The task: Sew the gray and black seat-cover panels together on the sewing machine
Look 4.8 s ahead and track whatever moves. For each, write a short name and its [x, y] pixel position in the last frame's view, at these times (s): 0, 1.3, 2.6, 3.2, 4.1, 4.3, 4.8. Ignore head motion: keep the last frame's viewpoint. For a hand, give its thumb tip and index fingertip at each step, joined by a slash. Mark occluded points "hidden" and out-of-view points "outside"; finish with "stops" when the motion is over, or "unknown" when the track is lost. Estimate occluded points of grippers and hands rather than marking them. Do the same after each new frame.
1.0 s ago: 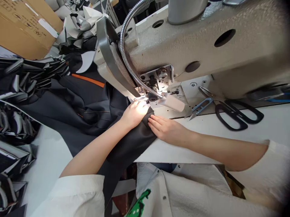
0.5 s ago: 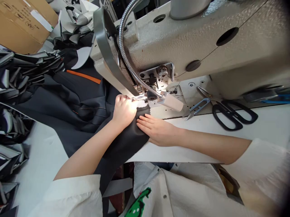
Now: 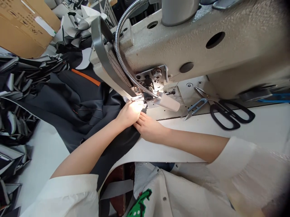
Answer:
black and gray seat cover with orange stripe: [91, 110] [80, 107] [80, 107] [80, 107] [79, 108] [80, 107] [83, 109]
left hand: [140, 108]/[145, 107] [137, 118]/[130, 120] [137, 117]/[130, 120] [139, 119]/[131, 121] [135, 117]/[129, 118] [140, 122]/[135, 125] [139, 115]/[135, 118]
right hand: [138, 128]/[131, 121] [148, 102]/[144, 105] stops

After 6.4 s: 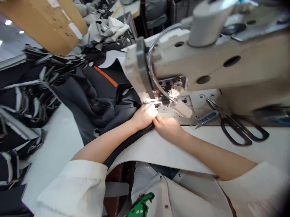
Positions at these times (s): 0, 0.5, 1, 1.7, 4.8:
black and gray seat cover with orange stripe: [105, 105] [107, 105] [111, 117] [118, 140] [108, 153]

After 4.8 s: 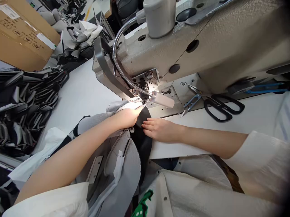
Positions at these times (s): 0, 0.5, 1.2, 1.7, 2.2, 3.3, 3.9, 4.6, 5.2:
black and gray seat cover with orange stripe: [104, 160] [104, 158] [107, 157] [103, 159] [86, 175] [95, 164] [98, 149] [96, 145] [96, 145]
left hand: [135, 115]/[143, 106] [141, 114]/[144, 105] [141, 118]/[146, 109] [152, 137]/[152, 119] [146, 164]/[147, 134] [143, 137]/[147, 125] [141, 120]/[147, 111] [141, 116]/[144, 107] [140, 115]/[144, 112]
right hand: [148, 132]/[144, 131] [144, 135]/[139, 131] [144, 139]/[141, 135] [154, 161]/[152, 156] [140, 157]/[129, 159] [146, 158]/[142, 153] [144, 139]/[141, 136] [154, 108]/[148, 107] [150, 108]/[145, 107]

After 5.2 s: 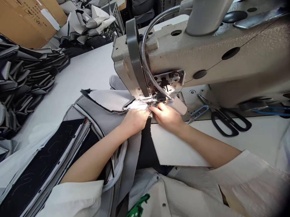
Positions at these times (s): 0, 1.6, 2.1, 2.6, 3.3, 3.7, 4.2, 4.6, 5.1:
black and gray seat cover with orange stripe: [93, 142] [89, 146] [89, 141] [90, 144] [92, 143] [93, 143] [93, 141] [93, 140] [95, 136]
left hand: [145, 116]/[148, 114] [134, 126]/[141, 121] [138, 119]/[146, 109] [141, 119]/[147, 110] [142, 120]/[148, 111] [142, 120]/[147, 111] [141, 115]/[148, 107] [140, 123]/[147, 114] [139, 123]/[147, 114]

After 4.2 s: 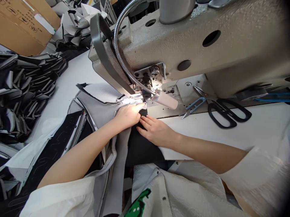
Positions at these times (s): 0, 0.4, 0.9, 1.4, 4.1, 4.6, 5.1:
black and gray seat cover with orange stripe: [90, 140] [89, 139] [91, 135] [89, 137] [96, 137] [98, 138] [95, 146]
left hand: [136, 112]/[143, 104] [136, 120]/[143, 111] [134, 120]/[143, 110] [136, 122]/[142, 107] [141, 122]/[143, 107] [144, 123]/[142, 106] [138, 186]/[129, 156]
right hand: [144, 131]/[138, 126] [151, 142]/[140, 137] [150, 144]/[138, 139] [153, 141]/[139, 137] unknown

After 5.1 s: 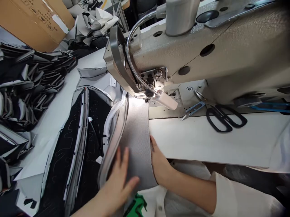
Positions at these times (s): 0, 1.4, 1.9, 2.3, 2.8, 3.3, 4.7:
black and gray seat cover with orange stripe: [97, 139] [94, 127] [94, 130] [93, 125] [94, 120] [94, 111] [91, 91]
left hand: [134, 179]/[128, 151] [143, 120]/[147, 107] [134, 162]/[146, 143] [124, 148]/[138, 134] [131, 133]/[145, 124] [131, 118]/[143, 110] [140, 97]/[142, 97]
right hand: [138, 160]/[132, 157] [144, 157]/[140, 152] [144, 158]/[137, 155] [140, 160]/[139, 157] [146, 159]/[140, 153] [145, 146]/[141, 137] [145, 135]/[141, 127]

